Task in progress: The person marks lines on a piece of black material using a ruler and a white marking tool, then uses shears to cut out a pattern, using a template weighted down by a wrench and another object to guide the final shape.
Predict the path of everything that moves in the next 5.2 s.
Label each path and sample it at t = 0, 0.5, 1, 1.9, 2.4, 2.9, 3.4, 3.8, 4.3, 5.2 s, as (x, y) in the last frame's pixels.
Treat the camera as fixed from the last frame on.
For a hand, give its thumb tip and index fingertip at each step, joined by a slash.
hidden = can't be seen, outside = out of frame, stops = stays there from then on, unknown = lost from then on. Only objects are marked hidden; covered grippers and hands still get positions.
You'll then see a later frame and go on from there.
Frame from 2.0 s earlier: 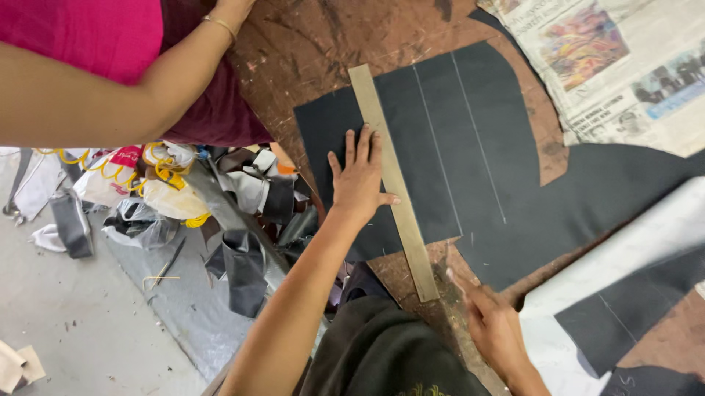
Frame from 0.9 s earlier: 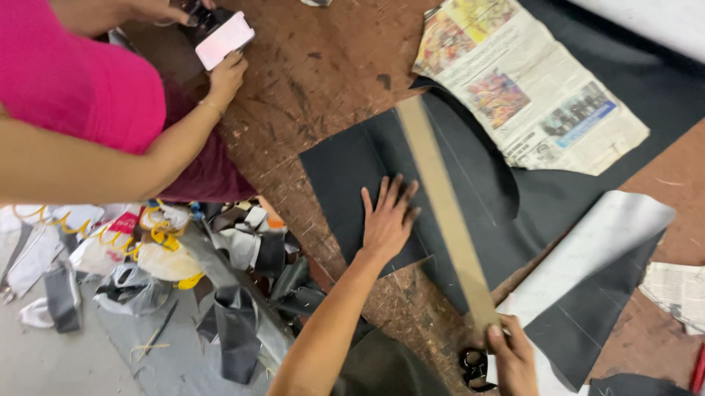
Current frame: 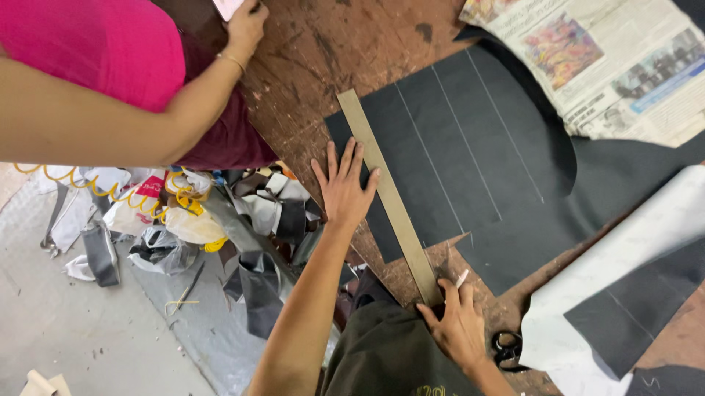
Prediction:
long tan ruler: (390, 199) (391, 196) (388, 193) (388, 198) (395, 187) (390, 181) (398, 190) (405, 190) (695, 207) (619, 264)
white marking pencil: (462, 278) (461, 287) (461, 281) (476, 277) (390, 128) (381, 118) (455, 264) (453, 255) (658, 305) (633, 286)
black panel with white lines: (452, 154) (447, 154) (446, 152) (447, 157) (458, 145) (457, 146) (453, 153) (456, 159) (444, 165) (435, 190)
left hand: (378, 170)/(359, 143) (379, 174)/(359, 145) (377, 172)/(357, 144) (380, 175)/(365, 146) (392, 201)/(375, 138) (392, 202)/(374, 140) (397, 205)/(376, 145) (398, 202)/(384, 170) (439, 233)/(431, 191) (442, 225)/(438, 186)
right hand: (423, 305)/(445, 279) (429, 305)/(448, 285) (427, 304)/(446, 283) (445, 293)/(450, 279) (399, 140)/(398, 124) (398, 130)/(387, 121) (475, 294)/(459, 271) (431, 285)/(446, 276) (628, 309)/(627, 313) (566, 285)/(620, 285)

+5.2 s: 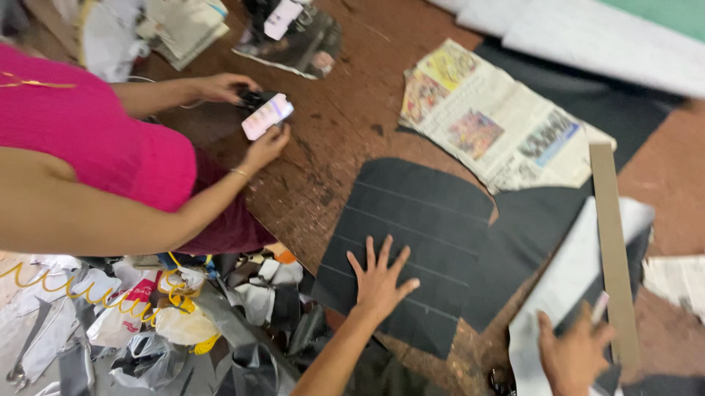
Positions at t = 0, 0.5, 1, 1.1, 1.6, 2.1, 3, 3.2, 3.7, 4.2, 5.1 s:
white marking pencil: (599, 307) (595, 336) (605, 210) (616, 198) (536, 197) (532, 269) (479, 240) (488, 274) outside outside (500, 393)
black panel with white lines: (403, 253) (391, 250) (386, 251) (386, 251) (386, 251) (386, 251) (470, 216) (477, 233) (635, 385) (641, 392) (539, 339)
white-backed template panel: (573, 280) (583, 273) (538, 283) (529, 259) (499, 243) (410, 286) (397, 261) (390, 265) (516, 340) (512, 346) (468, 277)
left hand: (416, 283)/(405, 250) (418, 268)/(414, 232) (419, 268)/(411, 253) (402, 254)/(394, 238) (419, 193)/(438, 180) (368, 262)/(347, 221) (353, 231)/(340, 212) (358, 252)/(351, 234) (463, 304)/(458, 266) (445, 297)/(438, 280) (382, 256)/(376, 251)
right hand: (543, 318)/(589, 308) (572, 345)/(570, 349) (628, 262)/(609, 246) (645, 260)/(625, 242) (511, 235)/(517, 240) (487, 289)/(519, 268) (437, 247)/(458, 253) (447, 273)/(468, 267) (564, 395)/outside outside (464, 382)/(470, 390)

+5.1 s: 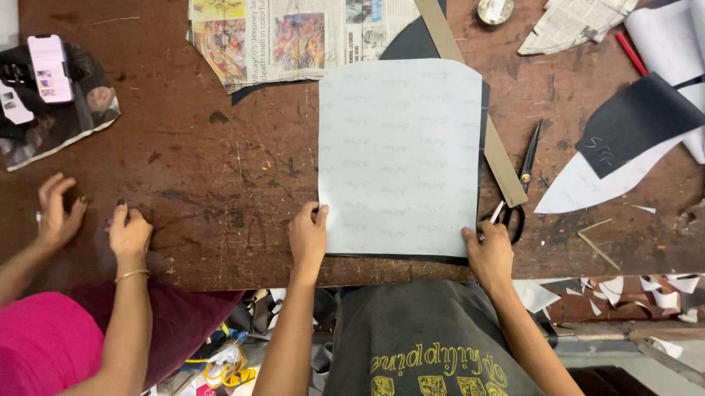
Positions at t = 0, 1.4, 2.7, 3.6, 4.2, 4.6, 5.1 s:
white marking pencil: (497, 212) (490, 261) (539, 289) (480, 273) (521, 287) (511, 271) (346, 262)
black panel with white lines: (483, 154) hidden (487, 261) (487, 261) (487, 261) (487, 261) (356, 221)
white-backed template panel: (400, 157) (391, 179) (399, 176) (413, 178) (421, 186) (462, 176) (460, 182)
left hand: (326, 210)/(319, 209) (319, 214)/(309, 195) (465, 267)/(459, 259) (411, 248)/(416, 254) (472, 251)/(472, 255) (446, 265)/(469, 248) (336, 278)/(333, 239)
right hand: (466, 231)/(477, 231) (458, 269)/(468, 272) (519, 298)/(558, 271) (494, 300)/(487, 271) (529, 303)/(527, 286) (512, 288)/(511, 266) (359, 269)/(352, 256)

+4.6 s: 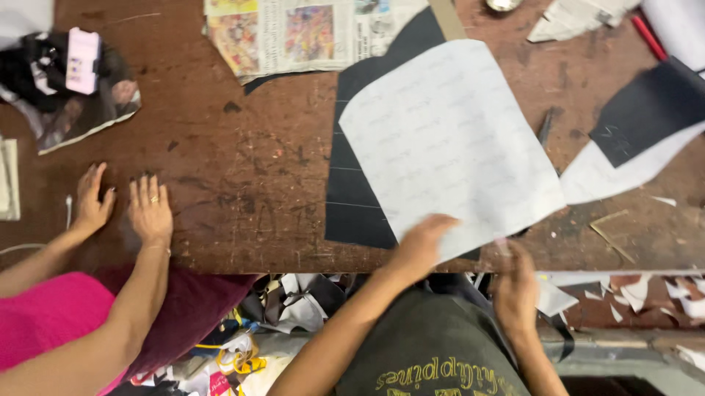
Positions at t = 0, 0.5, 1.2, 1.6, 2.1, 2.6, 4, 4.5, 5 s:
white marking pencil: (501, 245) (341, 231) (590, 138) (521, 188) (436, 249) (421, 238) (583, 203) (654, 185) (600, 192)
black panel with white lines: (352, 187) (342, 190) (367, 177) (412, 165) (417, 161) (414, 154) (424, 160) (415, 170) (371, 160)
white-backed template panel: (452, 148) (450, 154) (457, 157) (582, 125) (598, 125) (598, 125) (598, 125) (675, 91) (490, 191)
left hand: (436, 236)/(458, 220) (332, 247)/(331, 210) (415, 227)/(404, 192) (433, 237)/(432, 199) (414, 245)/(428, 200) (406, 245)/(418, 199) (411, 249)/(421, 202) (468, 223)/(474, 201) (422, 167)/(409, 136)
right hand: (501, 261)/(502, 241) (353, 237)/(346, 226) (545, 157)/(575, 151) (695, 111)/(697, 107) (452, 261)/(439, 245) (433, 247)/(423, 236) (578, 231)/(568, 202) (631, 204)/(634, 204) (421, 246)/(431, 247)

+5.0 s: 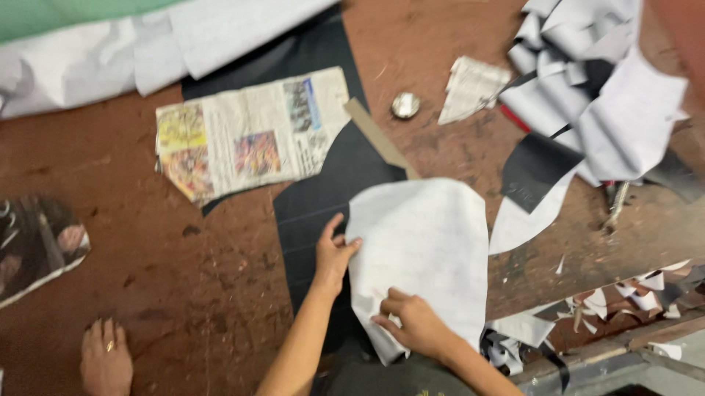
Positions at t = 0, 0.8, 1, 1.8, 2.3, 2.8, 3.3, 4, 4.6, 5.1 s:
white marking pencil: (503, 231) (449, 253) (465, 225) (482, 235) (493, 240) (483, 237) (486, 239) (478, 242) (478, 246) (478, 249)
black panel with white lines: (314, 247) (378, 333) (412, 319) (388, 205) (393, 212) (316, 250) (316, 278) (294, 304) (288, 300) (275, 303)
white-backed template panel: (419, 264) (362, 239) (370, 236) (435, 164) (465, 131) stops
black tailor's shears: (452, 271) (452, 271) (452, 271) (452, 271) (452, 271) (452, 271) (452, 271) (450, 243) (473, 251) (494, 321)
left hand: (361, 243)/(343, 217) (327, 266)/(306, 254) (344, 273)/(319, 248) (396, 292)/(384, 281) (374, 219)/(372, 199) (345, 298)/(314, 284) (353, 301)/(331, 283) (335, 284)/(315, 268) (324, 276)/(304, 260) (320, 274)/(302, 258)
right hand: (378, 318)/(387, 317) (427, 276)/(442, 270) (446, 249)/(457, 235) unknown

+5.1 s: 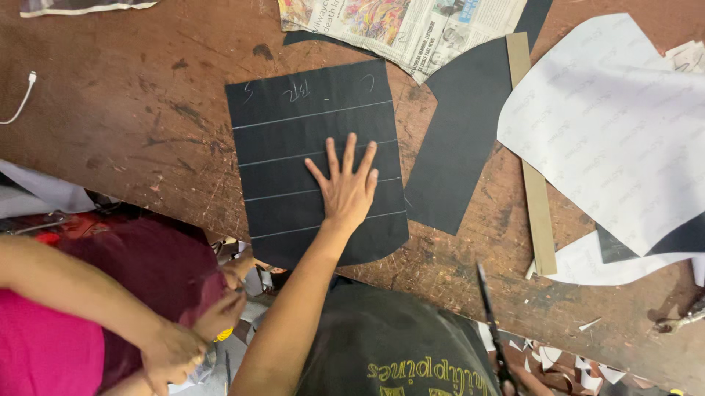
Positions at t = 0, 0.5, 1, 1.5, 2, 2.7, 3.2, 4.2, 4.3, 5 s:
black panel with white lines: (317, 165) (294, 150) (263, 135) (254, 129) (248, 113) (244, 123) stops
black tailor's shears: (492, 328) (426, 243) (372, 175) (354, 175) (362, 172) (353, 182) (336, 159) (322, 145) (321, 144) (318, 134)
left hand: (375, 172)/(370, 144) (354, 151)/(343, 122) (306, 105)/(289, 76) (289, 99)/(268, 71) (288, 126)/(274, 105) (308, 107)/(297, 81) (309, 104)/(304, 80) stops
right hand: (500, 364)/(497, 353) (440, 279)/(431, 275) (395, 225)/(393, 232) (395, 215)/(383, 214) (385, 215)/(375, 214) (388, 234)/(382, 231) (375, 217)/(370, 215) (360, 205)/(357, 201) (360, 203)/(358, 200) (359, 197)/(357, 194)

